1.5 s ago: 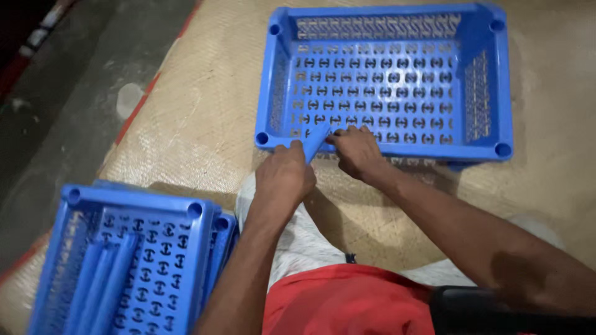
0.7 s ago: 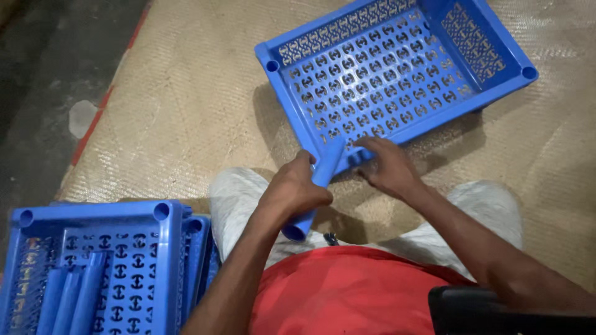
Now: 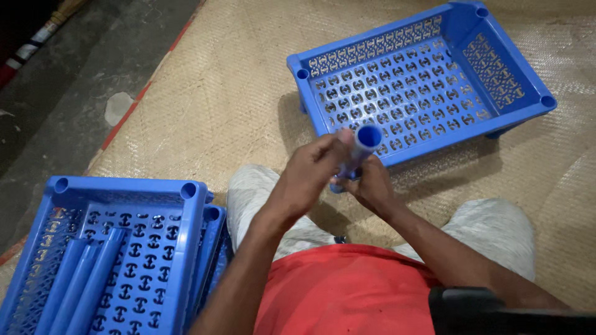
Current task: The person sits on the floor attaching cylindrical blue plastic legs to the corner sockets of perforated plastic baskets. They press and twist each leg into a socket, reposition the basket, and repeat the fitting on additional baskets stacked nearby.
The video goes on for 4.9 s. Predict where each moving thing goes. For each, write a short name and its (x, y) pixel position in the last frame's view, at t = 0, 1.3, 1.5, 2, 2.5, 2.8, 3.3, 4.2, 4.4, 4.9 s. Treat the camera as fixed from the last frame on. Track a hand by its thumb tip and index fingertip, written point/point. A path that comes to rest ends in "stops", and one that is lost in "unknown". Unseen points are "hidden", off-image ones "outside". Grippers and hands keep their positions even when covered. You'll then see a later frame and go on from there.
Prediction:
blue perforated plastic basket: (414, 91) (412, 93) (412, 97) (411, 93) (410, 89) (411, 86) (411, 89) (351, 83) (356, 85) (368, 81)
blue plastic tube leg: (356, 156) (355, 146) (355, 145) (356, 138) (357, 134) (351, 131) (347, 135) (494, 98) (495, 106) (538, 65)
left hand: (351, 136)/(347, 164) (366, 161)/(352, 138) (371, 163)/(351, 133) (392, 127)/(374, 131) (383, 118)/(371, 126) (378, 128)/(367, 130) (365, 137)/(358, 139) (460, 139)/(444, 105) (366, 151)/(362, 129) (372, 162)/(364, 154)
right hand: (333, 181)/(339, 163) (353, 169)/(348, 147) (354, 178)/(355, 147) (355, 164)/(358, 155) (341, 178)/(346, 160) (347, 172)/(346, 154) (333, 164)/(339, 147) (464, 140)/(470, 128) (403, 166)/(410, 160) (409, 128)/(409, 122)

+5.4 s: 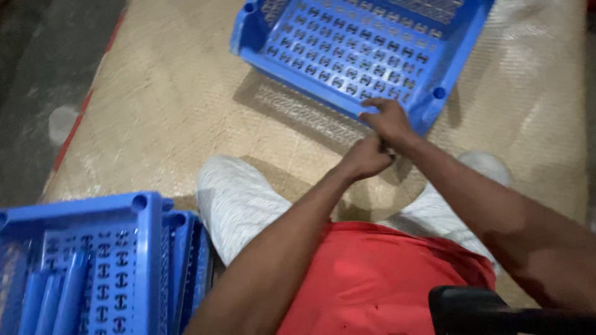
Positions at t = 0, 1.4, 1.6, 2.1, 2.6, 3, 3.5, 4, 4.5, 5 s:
blue perforated plastic basket: (365, 45) (343, 62) (339, 72) (325, 54) (325, 54) (325, 54) (325, 54) (325, 54) (320, 70) (315, 71)
blue plastic tube leg: (72, 294) (72, 294) (72, 294) (72, 294) (72, 294) (91, 284) (92, 204) (304, 87) (425, 67) (482, 41)
left hand: (391, 160)/(389, 153) (325, 143)/(335, 130) (335, 148)/(343, 135) (287, 132)/(276, 109) (78, 306)/(37, 318) (103, 308)/(77, 312) (103, 255)/(69, 252) (279, 90)/(259, 62) (457, 44)/(454, 6) (516, 42)/outside
right hand: (362, 114)/(366, 99) (399, 152)/(386, 137) (406, 151)/(392, 139) (288, 120)/(282, 106) (93, 269)/(77, 264) (118, 280)/(107, 273) (125, 179)/(65, 147) (348, 100)/(353, 69) (425, 104)/(439, 89) (424, 106)/(437, 93)

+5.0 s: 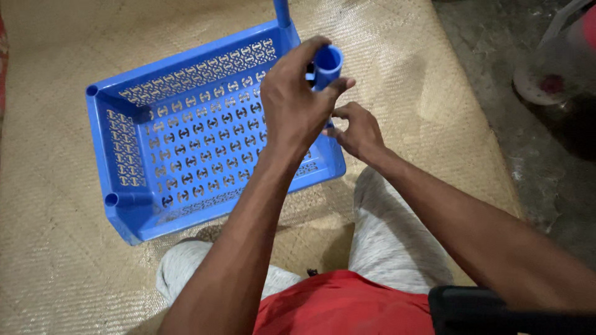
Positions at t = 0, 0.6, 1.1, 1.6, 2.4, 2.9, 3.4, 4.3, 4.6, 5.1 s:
blue perforated plastic basket: (212, 141) (211, 136) (210, 137) (209, 134) (208, 133) (205, 134) (204, 131) (205, 133) (205, 134) (209, 125)
blue plastic tube leg: (326, 84) (340, 88) (332, 92) (332, 96) (333, 96) (334, 97) (332, 93) (335, 92) (331, 90) (334, 74)
left hand: (351, 81)/(326, 40) (355, 90)/(343, 80) (348, 102)/(345, 92) (342, 109)/(336, 100) (349, 98)/(340, 101) (358, 103)/(336, 102) (352, 103)/(336, 97) (351, 90)/(342, 88) (348, 104)/(338, 101) (266, 160)/(254, 153)
right hand: (325, 135)/(331, 117) (335, 112)/(326, 112) (332, 113)/(330, 113) (327, 118)/(324, 119) (328, 126)/(327, 121) (328, 131)/(327, 124) (337, 116)/(326, 120) (336, 117)/(326, 116) (334, 115)/(323, 113) (270, 160)/(271, 150)

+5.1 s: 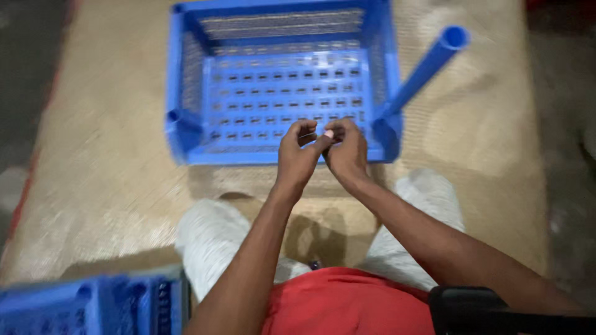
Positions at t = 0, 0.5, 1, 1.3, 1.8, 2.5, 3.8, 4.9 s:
blue perforated plastic basket: (284, 86) (284, 86) (284, 86) (284, 86) (284, 86) (301, 94) (320, 114) (322, 113)
blue plastic tube leg: (423, 74) (423, 74) (423, 74) (423, 74) (423, 74) (401, 98) (430, 93) (430, 93)
blue plastic tube leg: hidden outside outside outside outside (155, 186) (145, 241) (159, 208)
left hand: (329, 135)/(316, 124) (79, 259)/(80, 259) outside outside (71, 303)/(39, 302) (199, 198)/(186, 180) (205, 193)/(188, 176) (234, 153)/(206, 142)
right hand: (326, 137)/(331, 128) (102, 225)/(101, 216) outside outside (24, 266)/(50, 237) (271, 159)/(254, 150) (246, 172)/(237, 150) (253, 162)/(252, 155)

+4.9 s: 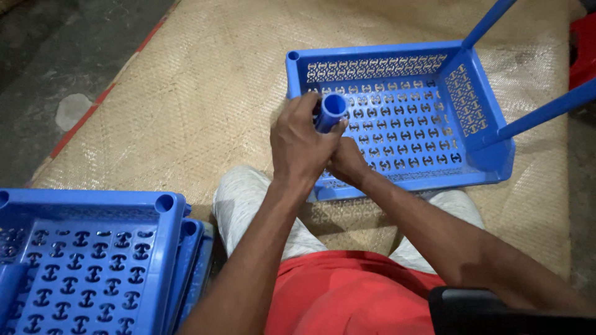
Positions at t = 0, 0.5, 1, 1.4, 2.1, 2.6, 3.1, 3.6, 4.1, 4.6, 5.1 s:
blue perforated plastic basket: (395, 126) (395, 124) (392, 124) (394, 123) (394, 124) (391, 124) (396, 124) (377, 92) (387, 96) (391, 101) (387, 90)
blue plastic tube leg: (327, 121) (321, 125) (319, 125) (314, 122) (316, 121) (314, 129) (316, 123) (381, 134) (462, 146) (477, 147) (472, 144)
left hand: (343, 122)/(322, 105) (330, 126)/(330, 118) (349, 124)/(327, 119) (337, 137)/(330, 132) (344, 137)/(326, 137) (329, 144)/(322, 145) (333, 141)/(324, 139) (391, 135)/(375, 130) (466, 157)/(452, 146) (465, 164)/(446, 148) (307, 142)/(305, 143)
right hand: (317, 153)/(316, 147) (309, 154)/(312, 148) (304, 152)/(306, 138) (306, 170)/(310, 154) (303, 177)/(307, 159) (304, 181)/(313, 165) (303, 176)/(310, 166) (357, 163)/(354, 152) (417, 153)/(410, 150) (434, 171)/(443, 168) (300, 145)/(289, 149)

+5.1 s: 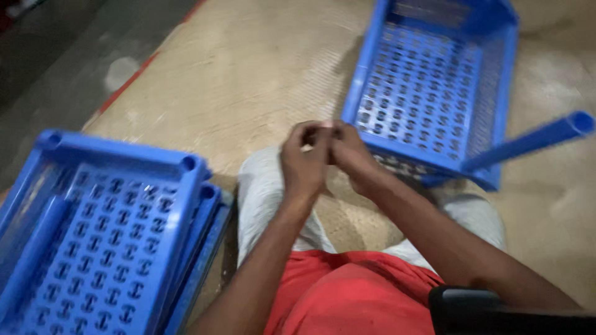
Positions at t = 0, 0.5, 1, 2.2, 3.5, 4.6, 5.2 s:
blue perforated plastic basket: (428, 91) (428, 91) (428, 91) (430, 89) (438, 112) stops
blue plastic tube leg: (33, 256) (33, 256) (77, 224) (339, 102) (370, 156) (383, 159) (384, 161)
left hand: (327, 127)/(325, 128) (35, 235)/(7, 240) (101, 244)/(89, 254) (364, 134)/(347, 125) (371, 181)/(369, 161) (422, 173)/(396, 159) (419, 170)/(395, 162)
right hand: (320, 130)/(310, 133) (120, 205)/(123, 197) (105, 239)/(113, 227) (349, 142)/(347, 138) (359, 188)/(362, 171) (356, 184)/(361, 165) (356, 192)/(365, 167)

